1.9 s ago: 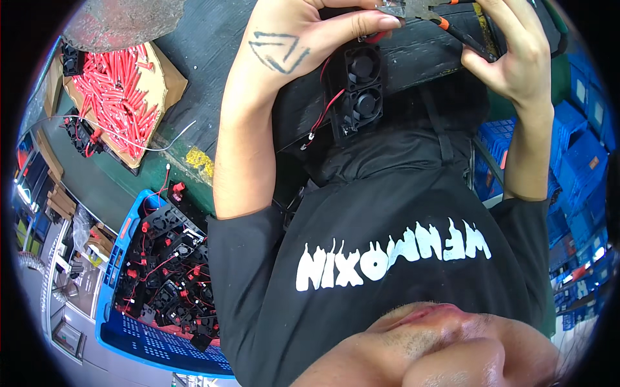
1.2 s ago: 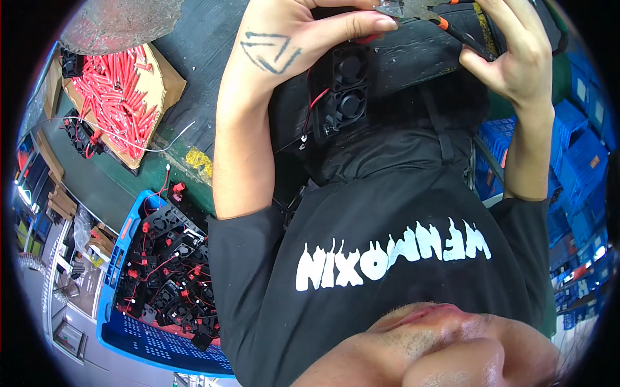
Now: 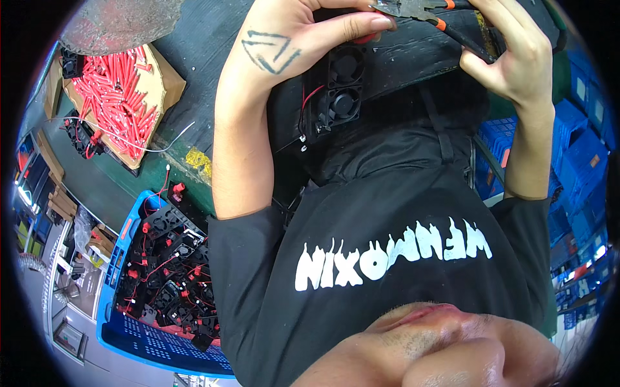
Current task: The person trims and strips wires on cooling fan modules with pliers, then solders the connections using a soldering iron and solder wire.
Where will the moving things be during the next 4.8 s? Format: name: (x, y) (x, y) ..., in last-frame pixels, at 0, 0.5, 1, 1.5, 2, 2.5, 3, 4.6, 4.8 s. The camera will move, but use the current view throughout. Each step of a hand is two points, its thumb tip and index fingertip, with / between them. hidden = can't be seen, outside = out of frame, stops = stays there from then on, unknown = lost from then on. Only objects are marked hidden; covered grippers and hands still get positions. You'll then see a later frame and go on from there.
black dual-fan module with red wires: (342, 84) (338, 82) (334, 81) (336, 77) (333, 77) (334, 77) (334, 71) (323, 63) (320, 60)
black and orange cutting pliers: (438, 15) (437, 10) (437, 13) (496, 12) (438, 12) (432, 11) (434, 10) (477, 18) (472, 18)
left hand: (376, 26)/(372, 19) (375, 21)/(377, 18) (373, 22)/(373, 19) (377, 17)/(384, 13) (369, 12)/(378, 7) (368, 15)/(373, 11) (367, 8)/(371, 5) (365, 9)/outside (358, 6)/outside
right hand: (459, 39)/outside (459, 30)/outside (457, 31)/outside (484, 27)/outside (455, 30)/outside (457, 29)/outside (447, 31)/outside (474, 38)/(483, 6) (472, 39)/(483, 6)

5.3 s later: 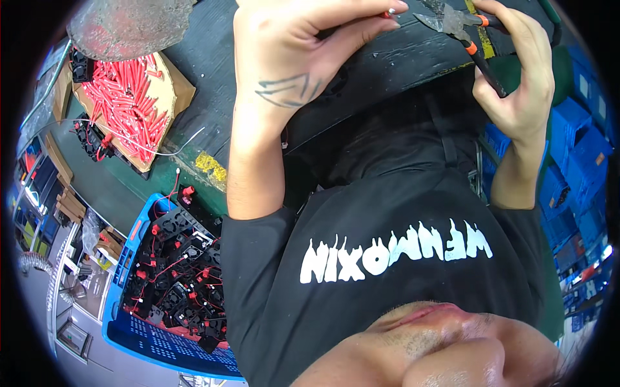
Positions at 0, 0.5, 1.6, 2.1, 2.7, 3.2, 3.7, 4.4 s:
black dual-fan module with red wires: (334, 82) hidden hidden hidden (324, 57) (293, 21) (308, 21) outside
black and orange cutting pliers: (468, 31) (452, 38) (455, 35) (454, 35) (450, 7) outside outside outside
right hand: (469, 52)/(473, 11) (477, 62)/(477, 8) (488, 70)/(475, 13) (492, 70)/(477, 16) (466, 42)/outside (421, 36)/outside (379, 55)/(385, 24) (306, 33)/(288, 17)

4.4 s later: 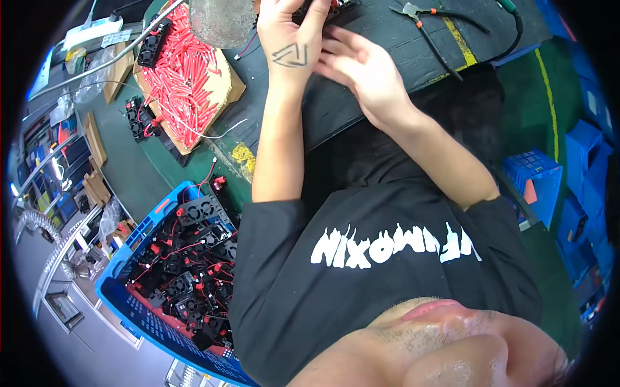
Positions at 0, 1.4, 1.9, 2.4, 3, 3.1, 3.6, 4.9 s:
black dual-fan module with red wires: (315, 8) (312, 17) (323, 18) (324, 17) (328, 21) stops
left hand: outside (308, 36)/(307, 5) (337, 35)/outside (342, 34)/outside stops
right hand: (331, 50)/(319, 40) (469, 30)/(466, 19) (358, 8)/outside outside outside outside outside outside

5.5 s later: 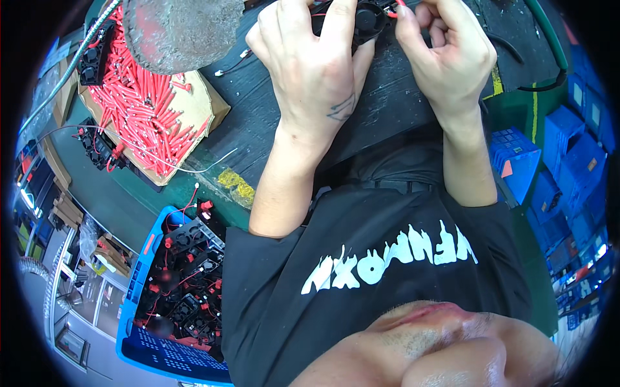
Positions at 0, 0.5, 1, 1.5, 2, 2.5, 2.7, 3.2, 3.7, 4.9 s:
black dual-fan module with red wires: (355, 20) (335, 12) (329, 1) (326, 3) (314, 9) (339, 14) stops
green-handled soldering iron: (533, 6) (533, 6) (533, 6) (521, 1) outside hidden hidden (569, 79) (547, 69) (535, 42)
silver solder wire: (165, 164) (165, 164) (165, 164) (165, 164) (165, 164) (165, 164) (164, 167) (165, 110) (223, 65) (219, 72)
left hand: (367, 39)/outside (341, 36)/outside (334, 25)/outside (330, 29)/outside (308, 55)/(307, 17) (245, 149)/(230, 130) (217, 155)/(211, 146) (318, 76)/(328, 24) (343, 21)/outside (351, 16)/outside
right hand: (406, 4)/outside (581, 115)/(582, 102) (584, 100)/(584, 91) unknown

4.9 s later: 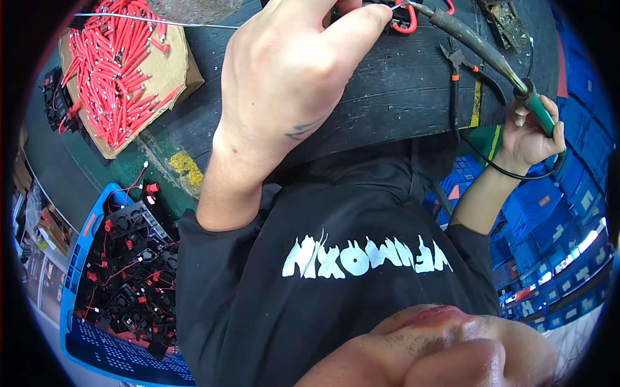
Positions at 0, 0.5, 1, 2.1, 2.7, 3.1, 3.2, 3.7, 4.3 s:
green-handled soldering iron: (524, 90) (526, 91) (528, 89) (527, 89) (529, 88) (532, 84) (532, 84) (534, 80) (532, 78)
silver solder wire: (223, 26) (223, 27) (226, 27) (228, 26) (229, 25) (229, 30) (232, 30) (234, 29) (240, 29)
right hand: (562, 131)/(540, 95) (564, 133)/(542, 96) (566, 132)/(545, 95) (566, 130)/(544, 93) (568, 128)/(545, 91) (572, 125)/(549, 88) (573, 124)/(549, 88) (573, 118)/(549, 84) (572, 114)/(548, 81)

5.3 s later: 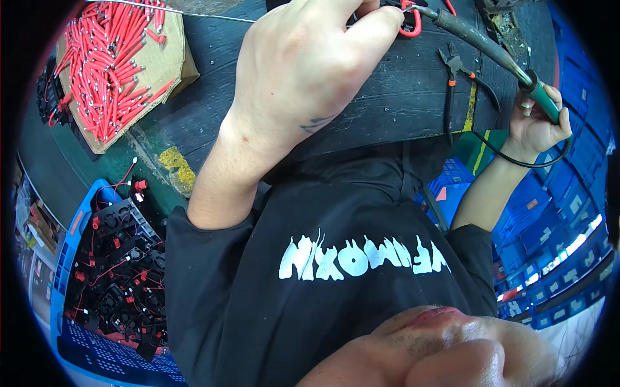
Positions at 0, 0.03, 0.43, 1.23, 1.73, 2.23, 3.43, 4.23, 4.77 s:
black dual-fan module with red wires: (354, 16) (354, 16) (354, 16) (354, 16) (354, 16) (350, 13) (354, 3) (342, 13) (343, 18)
green-handled soldering iron: (528, 82) (528, 82) (528, 82) (527, 81) (529, 91) (513, 107) (493, 146) (476, 123) (466, 112)
silver solder wire: (239, 19) (240, 19) (245, 20) (250, 22) (221, 20) (201, 20) hidden (210, 21) (215, 26)
left hand: (389, 21)/(392, 10) (389, 21)/(393, 10) (389, 24)/(387, 16) (390, 23)/(391, 13) (383, 12)/outside (334, 32)/outside (342, 40)/outside (340, 38)/outside (344, 41)/(353, 0)
right hand: (566, 118)/(545, 86) (566, 117)/(545, 86) (565, 116)/(544, 86) (565, 115)/(544, 85) (560, 122)/(543, 93) (542, 148)/(528, 115) (516, 191)/(511, 154) (504, 169)/(494, 129) (500, 153)/(484, 117)

